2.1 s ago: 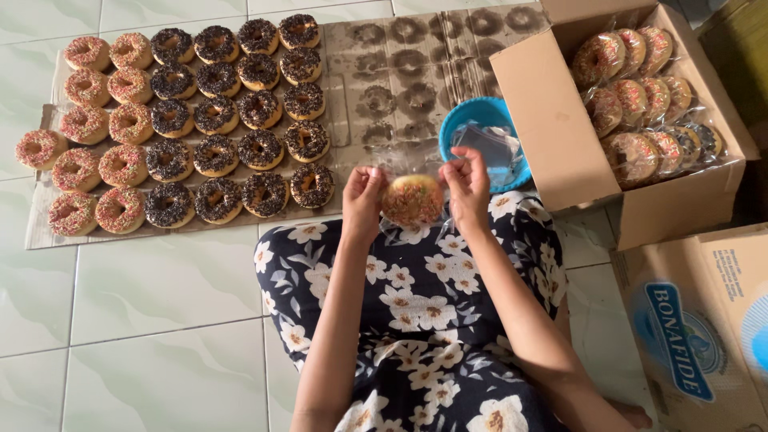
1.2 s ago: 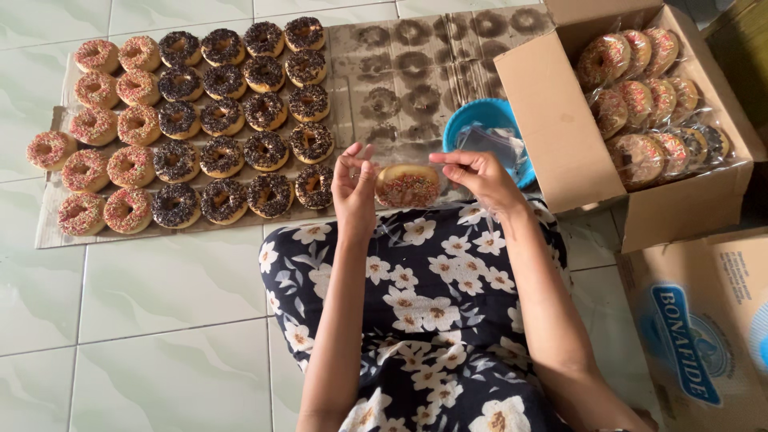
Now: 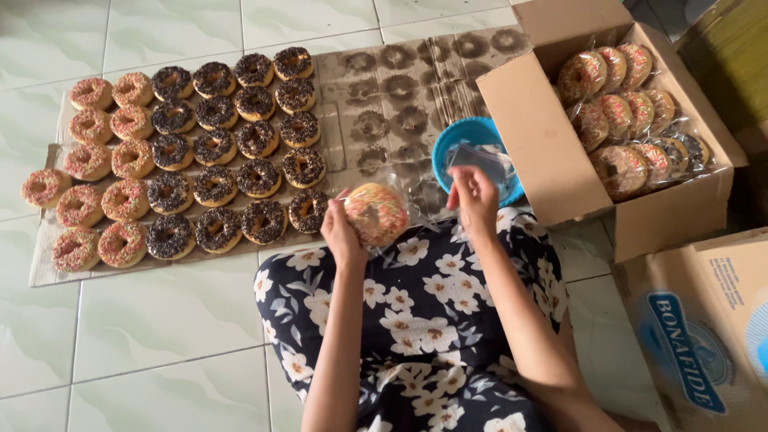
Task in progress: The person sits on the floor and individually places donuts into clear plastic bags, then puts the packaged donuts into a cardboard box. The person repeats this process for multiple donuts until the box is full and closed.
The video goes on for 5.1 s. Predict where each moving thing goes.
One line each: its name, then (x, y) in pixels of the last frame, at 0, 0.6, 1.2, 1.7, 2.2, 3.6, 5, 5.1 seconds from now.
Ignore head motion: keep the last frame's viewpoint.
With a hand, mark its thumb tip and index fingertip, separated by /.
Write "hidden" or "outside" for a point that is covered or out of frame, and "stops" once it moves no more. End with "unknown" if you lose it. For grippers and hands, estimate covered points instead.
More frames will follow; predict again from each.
sprinkled donut in clear bag: (376, 215) (552, 98) (546, 92) (570, 84) stops
blue plastic bowl of bags: (478, 163) (478, 163) (466, 171) (432, 183) (420, 177) (424, 183) (384, 181) (389, 180)
left hand: (332, 201)/(351, 192) (380, 201)/(375, 196) (424, 191)/(424, 201) (391, 199)/(373, 190) (356, 207)/(334, 190) (390, 211)/(384, 215) (377, 209)/(326, 200) (388, 197)/(337, 183)
right hand: (456, 173)/(448, 175) (556, 100)/(567, 92) (550, 69)/(573, 63) (418, 171)/(413, 174) (434, 191)/(435, 188) (400, 169)/(397, 168) (456, 201)/(462, 196) (463, 198)/(467, 187)

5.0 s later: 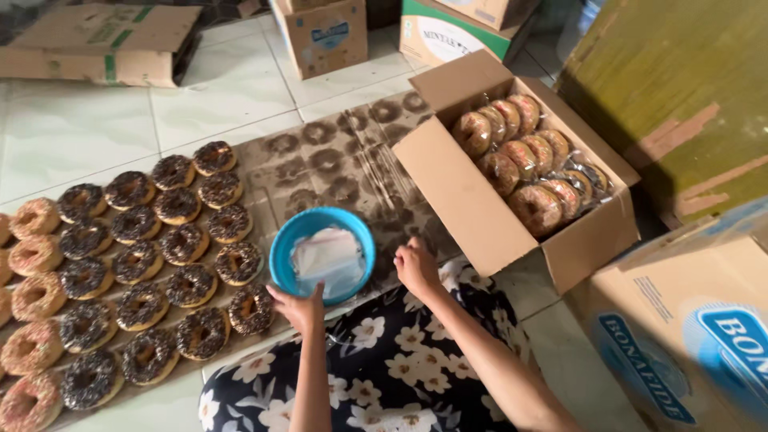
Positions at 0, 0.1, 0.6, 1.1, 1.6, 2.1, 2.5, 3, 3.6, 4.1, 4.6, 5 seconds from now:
Bonafide cardboard donut box: (522, 174) (522, 174) (527, 168) (436, 178) (466, 186) (452, 177) (458, 178) (454, 175) (456, 183) (435, 190) (434, 178) (433, 178)
left hand: (322, 285)/(266, 290) (328, 271)/(272, 272) (385, 241)/(351, 228) (343, 239)/(307, 209) (366, 224)/(369, 189) (406, 166)/(375, 145) (422, 135)/(404, 111) (397, 99)/(397, 126) (307, 94)/(332, 117) (482, 166)/(475, 119) (485, 153)/(491, 135) (478, 97)/(473, 102)
right hand: (396, 259)/(401, 252) (401, 255)/(402, 244) (466, 165)/(473, 167) (426, 224)/(429, 221) (456, 202)/(450, 187) (448, 157)/(461, 141) (412, 89)/(425, 81) (388, 102)/(394, 93) (406, 170)/(396, 171) (546, 157)/(547, 173) (520, 118)/(528, 82) (517, 129)/(510, 106)

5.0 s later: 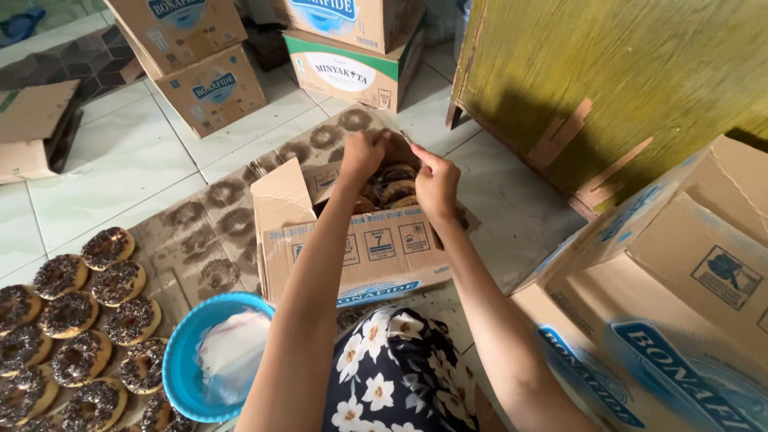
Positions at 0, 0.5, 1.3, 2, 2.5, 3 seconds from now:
Bonafide cardboard donut box: (356, 224) (361, 226) (363, 219) (344, 182) (766, 151) outside
left hand: (386, 132)/(383, 136) (377, 129)/(371, 139) (274, 222)/(269, 219) (234, 213)/(254, 199) (486, 68)/(500, 64) (623, 132)/(608, 84)
right hand: (427, 165)/(414, 142) (389, 210)/(382, 189) (452, 235)/(447, 233) (471, 185)/(452, 194) outside unknown

